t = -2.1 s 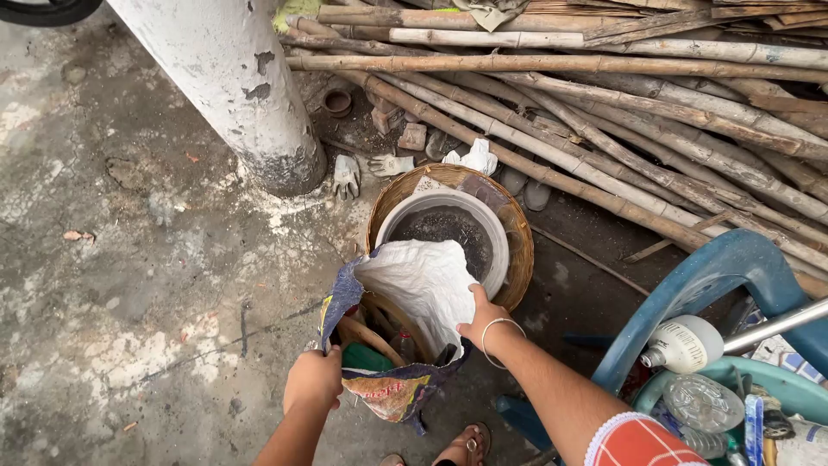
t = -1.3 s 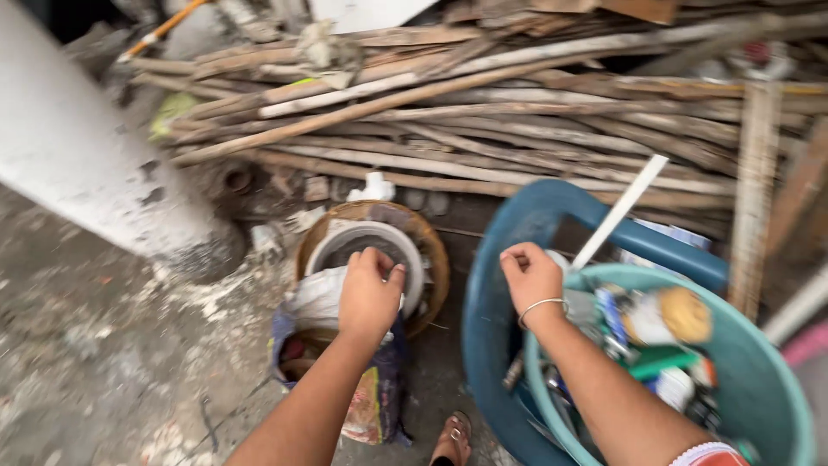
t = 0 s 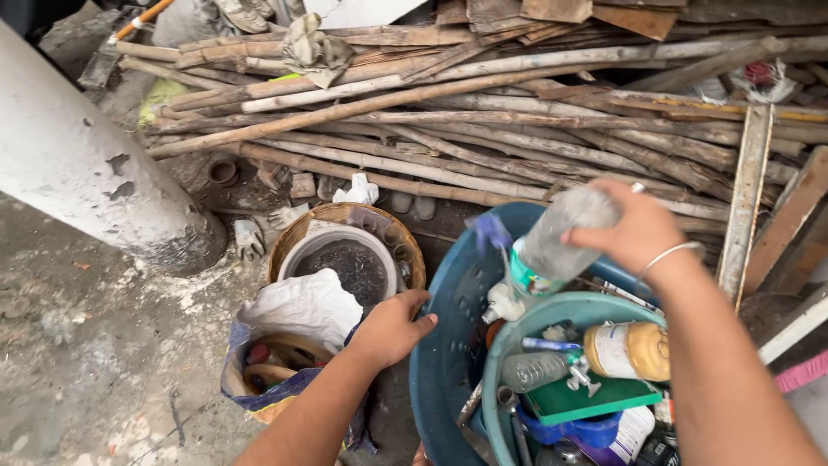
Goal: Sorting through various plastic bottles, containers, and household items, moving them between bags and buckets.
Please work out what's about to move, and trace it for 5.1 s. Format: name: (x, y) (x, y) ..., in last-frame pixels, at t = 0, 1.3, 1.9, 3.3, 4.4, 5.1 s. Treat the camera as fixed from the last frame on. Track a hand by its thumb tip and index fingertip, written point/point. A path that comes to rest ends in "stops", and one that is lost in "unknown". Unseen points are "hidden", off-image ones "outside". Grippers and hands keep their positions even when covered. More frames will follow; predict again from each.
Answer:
purple woven sack with white lining: (292, 347) (261, 354) (272, 353) (264, 338) (280, 339) (280, 339)
slim clear bottle with green label: (563, 241) (291, 358) hidden (270, 347) (279, 351) (279, 351)
left hand: (434, 319)/(424, 294) (240, 422)/(256, 411) (236, 427)/(248, 424) (209, 426)/(207, 406) (407, 323)/(413, 288) (418, 330)/(403, 315)
right hand: (567, 239)/(591, 189) (297, 370)/(290, 325) (269, 411)/(250, 394) (287, 363)/(284, 363) (493, 311)/(527, 291) (479, 308)/(516, 274)

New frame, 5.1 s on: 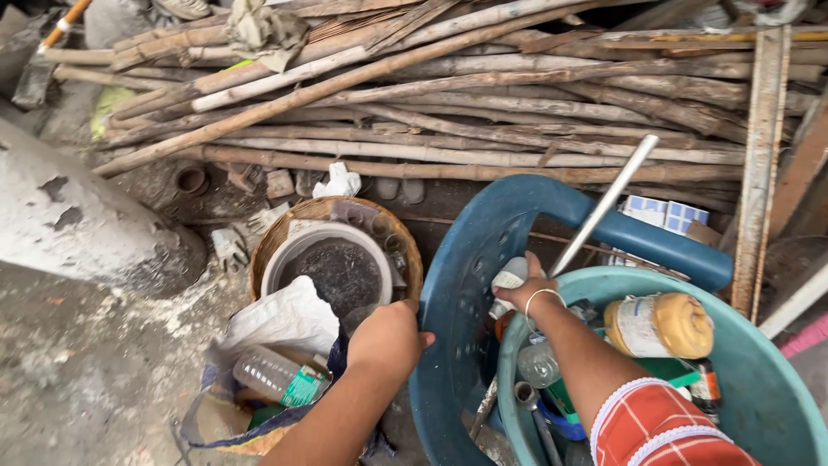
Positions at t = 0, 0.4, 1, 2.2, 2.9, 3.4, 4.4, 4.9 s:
purple woven sack with white lining: (269, 369) (269, 369) (264, 395) (284, 336) (284, 336) (284, 336) (277, 376) (288, 370)
white light bulb: (510, 280) (530, 238) (257, 339) hidden hidden hidden (260, 434) (260, 434)
yellow jar with white label: (659, 326) (659, 326) (659, 326) (659, 326) (634, 330) (626, 333) (373, 202) (262, 355)
left hand: (430, 339)/(410, 323) (425, 339)/(407, 325) outside/(263, 450) (473, 313)/(478, 305) (479, 334)/(476, 325) (471, 337)/(465, 327) (234, 356)/(228, 329) (226, 387)/(218, 370)
right hand: (494, 293)/(532, 248) (503, 252)/(570, 224) (265, 374)/(264, 308) (563, 325)/(565, 325) (633, 323)/(701, 337) (622, 332)/(683, 335) (366, 242)/(410, 189) (241, 383)/(261, 330)

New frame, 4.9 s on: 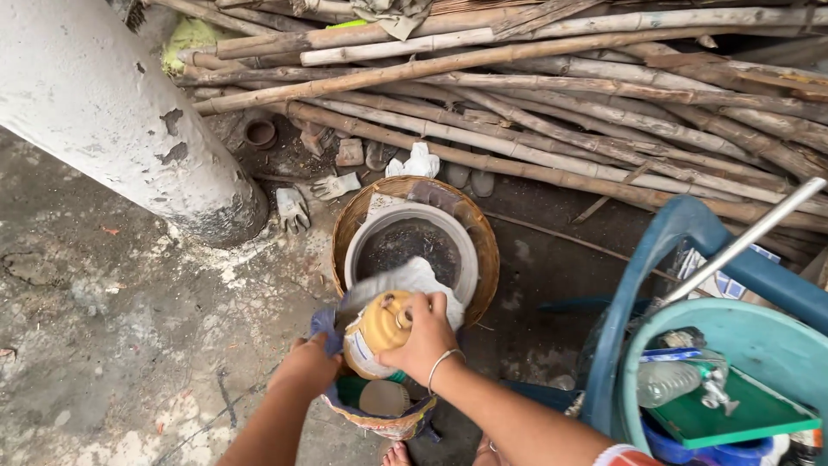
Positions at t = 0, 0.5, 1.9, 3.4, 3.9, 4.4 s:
purple woven sack with white lining: (386, 349) (379, 358) (350, 382) (380, 378) (414, 369) (415, 361)
yellow jar with white label: (384, 331) (363, 351) (393, 375) stops
left hand: (336, 356)/(323, 336) (337, 386)/(314, 369) (287, 382)/(283, 395) (327, 399)/(322, 422) (370, 404)/(363, 423) (371, 368)/(343, 408)
right hand: (381, 357)/(405, 307) (349, 376)/(386, 337) (420, 322)/(425, 324) (451, 371)/(473, 354) (501, 344)/(499, 341) (476, 362)/(502, 344)

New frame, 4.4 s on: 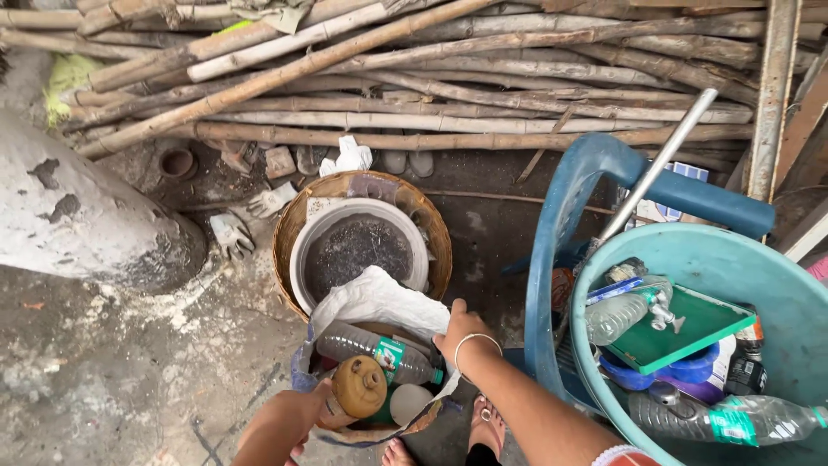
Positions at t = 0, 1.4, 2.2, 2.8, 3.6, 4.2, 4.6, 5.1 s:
purple woven sack with white lining: (373, 356) (393, 316) (393, 316) (393, 316) (376, 358) (379, 355) stops
clear Bisleri bottle with green cap: (622, 312) (622, 312) (614, 306) (654, 265) (390, 347) (383, 318) (392, 321) (392, 321)
silver water tap: (664, 313) (617, 317) hidden hidden hidden (410, 383) (418, 366) (460, 320)
left hand: (328, 376)/(309, 425) (592, 318)/(582, 298) (584, 323)/(569, 318) (576, 286)/(573, 286) (343, 427)/(333, 397) (329, 407)/(314, 409) (326, 410)/(315, 401) (446, 321)/(444, 322)
right hand: (437, 339)/(458, 314) (627, 301)/(631, 313) (592, 298)/(646, 307) (663, 274)/(694, 252) (399, 370)/(406, 311) (407, 377)/(391, 353) (419, 357)/(401, 345) (471, 313)/(461, 298)

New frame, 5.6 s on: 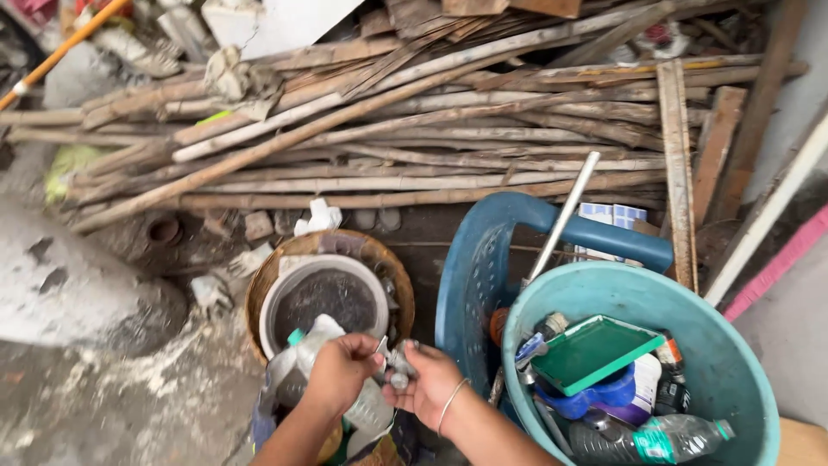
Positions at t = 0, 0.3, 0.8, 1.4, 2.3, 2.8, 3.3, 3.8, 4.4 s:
purple woven sack with white lining: (323, 395) (323, 395) (323, 395) (323, 395) (317, 392) (314, 388) (325, 378) (332, 385) (368, 379)
clear Bisleri bottle with green cap: (342, 379) (342, 379) (342, 379) (336, 371) (330, 365) (317, 372) (344, 368) stops
silver water tap: (396, 365) (391, 376) (361, 388) (323, 410) (328, 401) hidden hidden hidden hidden
left hand: (383, 357)/(383, 354) (371, 381)/(372, 367) (338, 373)/(342, 398) (311, 421)/(306, 407) (241, 427)/(241, 390) (238, 444)/(244, 400) (312, 393)/(305, 367) (332, 397)/(321, 382) (466, 300)/(463, 286)
right hand: (411, 346)/(396, 358) (397, 357)/(386, 373) (358, 360)/(358, 360) (344, 379)/(353, 364) (349, 367)/(330, 338) (337, 378)/(319, 359) (353, 441)/(354, 437) (353, 418)/(353, 408) (565, 345)/(568, 340)

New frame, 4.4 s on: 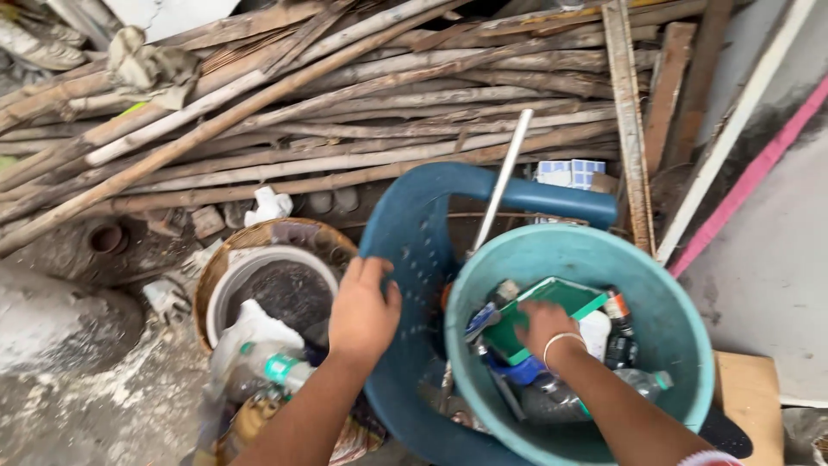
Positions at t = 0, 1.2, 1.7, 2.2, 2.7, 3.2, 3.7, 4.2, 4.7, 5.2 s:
purple woven sack with white lining: (285, 388) (285, 388) (273, 433) (257, 430) (255, 411) (232, 422) (246, 434) (231, 450) (263, 432) (266, 425)
green rectangular tray: (543, 317) (456, 216) (244, 285) (280, 388) (289, 396) (275, 439) outside outside outside outside
left hand: (392, 284)/(386, 268) (345, 291)/(351, 289) (226, 433)/(235, 415) (221, 451)/(207, 439) (181, 461)/(185, 461) outside outside outside outside outside
right hand: (516, 314)/(519, 308) (498, 215)/(492, 200) (279, 262)/(276, 246) (283, 380)/(278, 364) (296, 387)/(287, 375) (255, 421)/(252, 405) outside/(271, 447) outside/(276, 449) (273, 460)/(280, 444) outside

